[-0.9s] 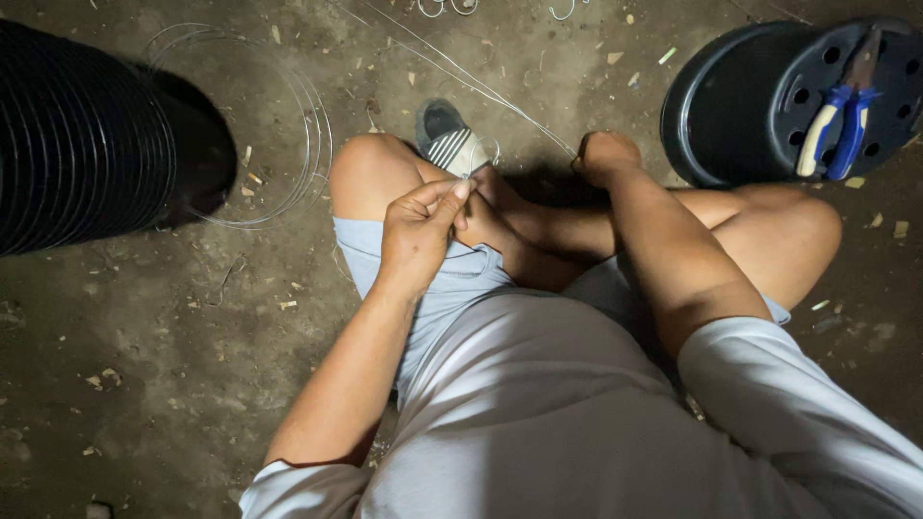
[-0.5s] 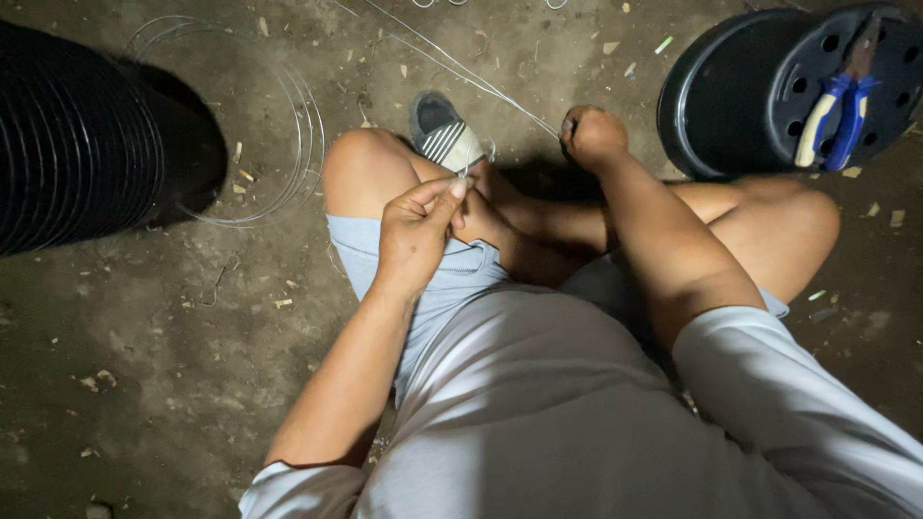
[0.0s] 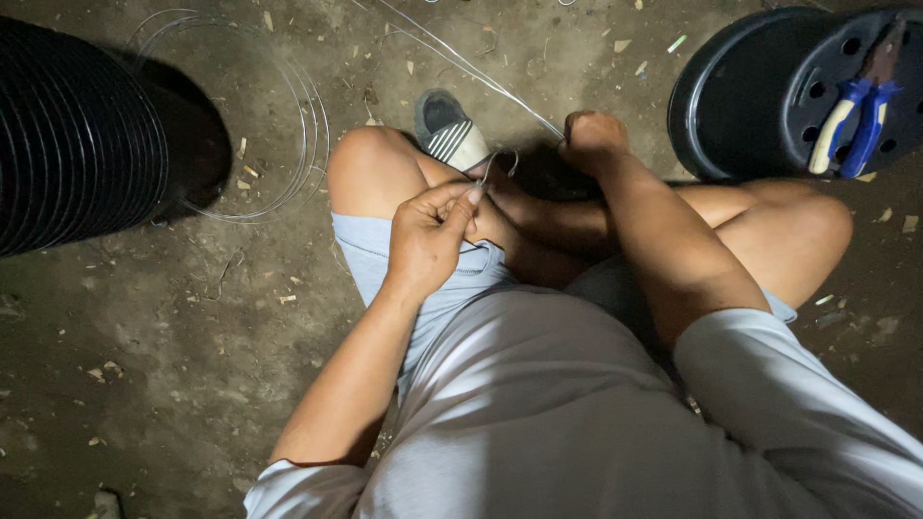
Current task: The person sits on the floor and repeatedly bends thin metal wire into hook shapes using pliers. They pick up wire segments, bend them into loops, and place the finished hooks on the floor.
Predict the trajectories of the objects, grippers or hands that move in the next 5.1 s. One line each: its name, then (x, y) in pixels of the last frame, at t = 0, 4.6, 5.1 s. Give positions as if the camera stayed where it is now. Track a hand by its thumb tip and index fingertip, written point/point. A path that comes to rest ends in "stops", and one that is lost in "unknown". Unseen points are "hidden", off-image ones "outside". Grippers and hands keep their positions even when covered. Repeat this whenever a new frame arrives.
bunch of thin wire strands: (476, 75) (445, 256) (444, 202)
right hand: (565, 145)/(572, 137) (495, 318)/(500, 313) (510, 294)/(514, 284)

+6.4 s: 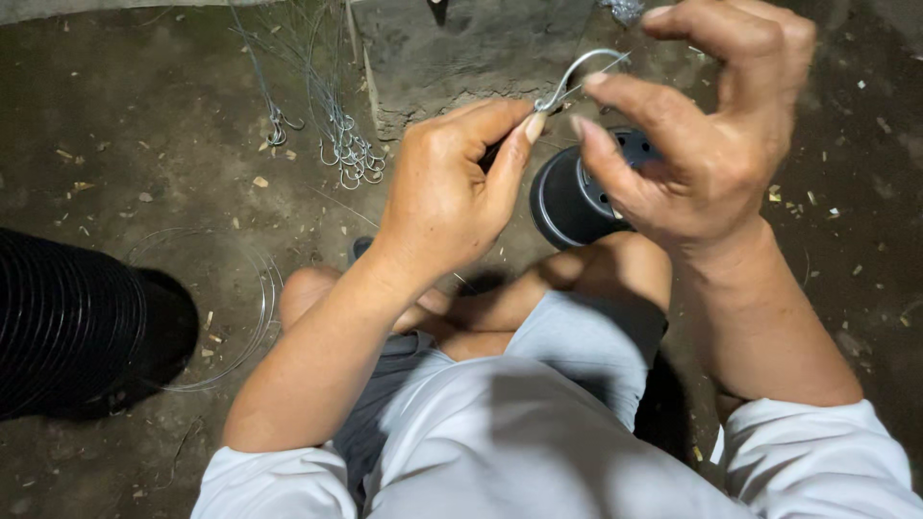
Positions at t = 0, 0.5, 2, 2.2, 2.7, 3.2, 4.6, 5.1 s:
curved metal hook: (580, 61) (571, 97) (545, 79) (537, 65) (543, 38) (547, 35) (532, 43) (534, 42)
bunch of thin wire strands: (570, 92) (562, 124) hidden (535, 139) (578, 152) (571, 228) (614, 262) (609, 257)
left hand: (532, 124)/(533, 110) (525, 154)/(530, 141) (510, 160)/(515, 140) (505, 151)/(512, 132) (500, 116)/(508, 103) (503, 114)/(510, 102) (486, 111)/(486, 104) (489, 111)/(488, 104)
right hand: (594, 134)/(610, 90) (578, 156)/(586, 121) (529, 136)/(549, 134) (560, 137)/(561, 123) (580, 242)/(620, 229) (573, 232)/(600, 241) (637, 192)/(659, 196) (627, 200)/(650, 192)

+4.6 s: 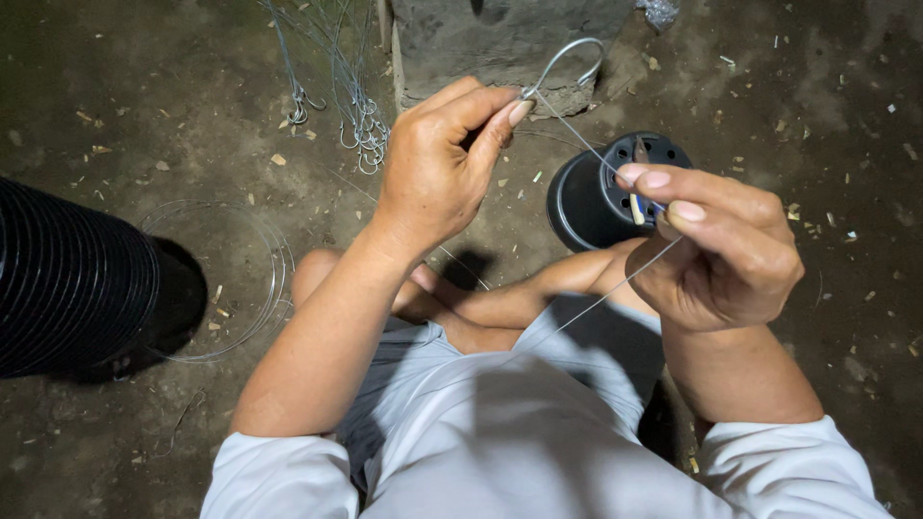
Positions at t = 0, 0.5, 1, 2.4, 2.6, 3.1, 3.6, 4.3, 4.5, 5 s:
curved metal hook: (573, 46) (575, 45) (589, 57) (667, 91) (673, 95) (667, 89) (658, 88) (645, 80) (628, 73) (613, 111)
bunch of thin wire strands: (642, 267) (638, 261) (597, 200) (461, 299) (594, 110) (434, 294) (436, 301) (454, 300) (430, 324) (395, 249)
left hand: (521, 110)/(520, 103) (524, 110)/(523, 104) (538, 118)/(534, 105) (585, 169)/(609, 160) (590, 168)/(614, 166) (583, 163)/(612, 178) (582, 161)/(602, 172) (570, 154)/(594, 174) (557, 141)/(576, 146) (536, 159)/(548, 127)
right hand: (670, 199)/(695, 203) (660, 205)/(686, 199) (621, 153)/(634, 149) (627, 94)/(645, 110) (634, 101)/(647, 116) (631, 97)/(637, 120) (632, 96)/(634, 127) (630, 100)/(635, 95) (571, 139)/(567, 119) (575, 169)/(567, 155)

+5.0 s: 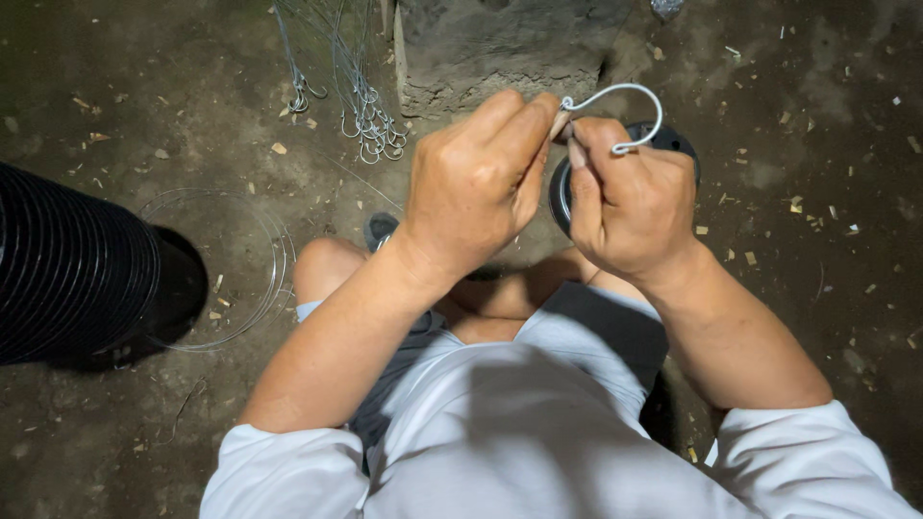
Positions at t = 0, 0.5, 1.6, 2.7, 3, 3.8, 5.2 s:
curved metal hook: (625, 87) (591, 94) hidden (560, 140) (577, 166) stops
bunch of thin wire strands: (397, 231) (373, 224) (376, 195) (544, 178) (353, 246) (362, 249) (366, 264)
left hand: (543, 138)/(556, 104) (537, 135)/(532, 127) (531, 202)/(536, 182) (517, 167)/(517, 157) (519, 198)/(526, 177) (530, 191)/(530, 175) (525, 206)/(533, 180)
right hand: (582, 150)/(574, 134) (585, 160)/(573, 127) (585, 179)/(582, 162) (569, 190)/(571, 177) (582, 225)/(575, 171) (567, 203)/(564, 197) (572, 237)/(563, 231)

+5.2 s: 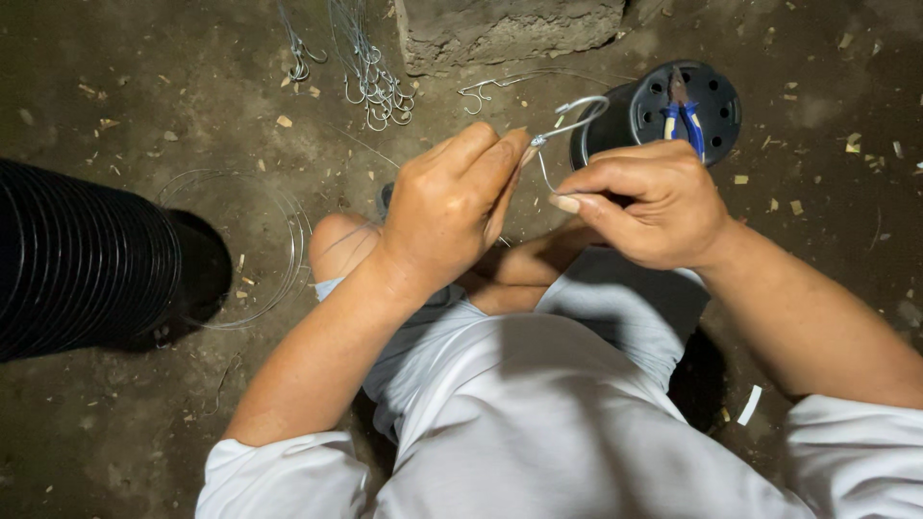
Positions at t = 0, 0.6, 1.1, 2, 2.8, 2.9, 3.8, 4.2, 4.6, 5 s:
curved metal hook: (580, 112) (583, 129) (588, 176) (578, 185) (586, 182) (586, 184) (583, 197) (575, 195) (571, 197) (574, 209)
bunch of thin wire strands: (353, 242) (343, 201) (342, 188) (355, 216) (352, 200) (358, 189) (363, 252) (369, 238) (369, 242) (418, 282)
left hand: (519, 167)/(525, 137) (503, 176)/(520, 128) (525, 176)/(532, 141) (535, 166)/(524, 190) (531, 192)/(541, 155) (529, 193)/(543, 160) (531, 191)/(526, 166) (523, 167)/(523, 163) (521, 156)/(520, 163) (550, 185)/(548, 202)
right hand: (577, 198)/(567, 190) (602, 163)/(590, 175) (599, 158)/(594, 196) (584, 181)/(577, 204) (591, 178)/(584, 197) (589, 180)/(582, 199) (585, 188)/(582, 196) (581, 186)/(561, 186) (579, 189)/(560, 186) (582, 195)/(565, 194)

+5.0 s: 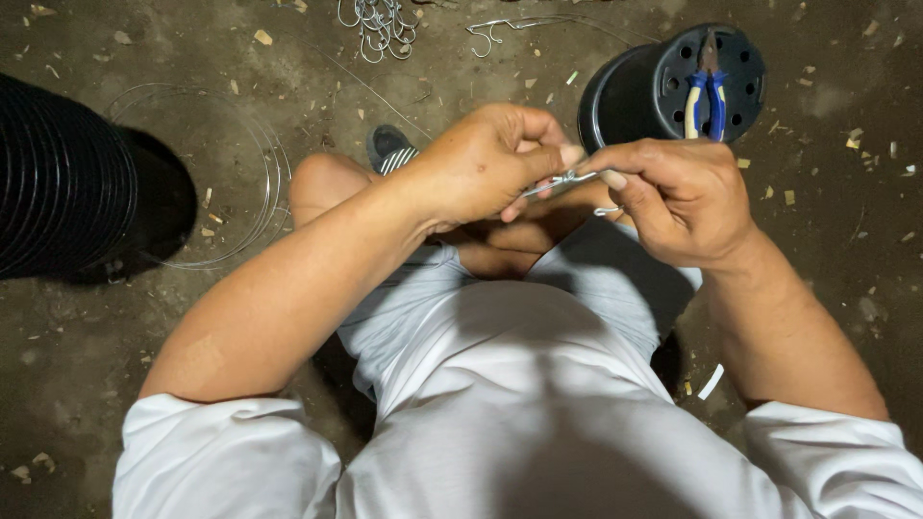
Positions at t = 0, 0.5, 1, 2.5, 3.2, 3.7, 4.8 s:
curved metal hook: (603, 180) (619, 162) (610, 166) (624, 152) (501, 184) (500, 205) hidden
bunch of thin wire strands: (418, 242) (392, 212) (400, 215) (395, 126) (467, 92) (522, 104) (626, 95)
left hand: (581, 149)/(573, 168) (571, 169)/(577, 144) (565, 171)/(573, 173) (592, 120)/(546, 126) (504, 190)/(512, 172) (501, 211)/(513, 196) (542, 175)/(561, 180)
right hand: (614, 165)/(596, 162) (625, 152)/(604, 156) (616, 155)/(597, 163) (635, 147)/(625, 140) (543, 185)/(539, 168) (514, 143)/(500, 155) (637, 128)/(623, 126)

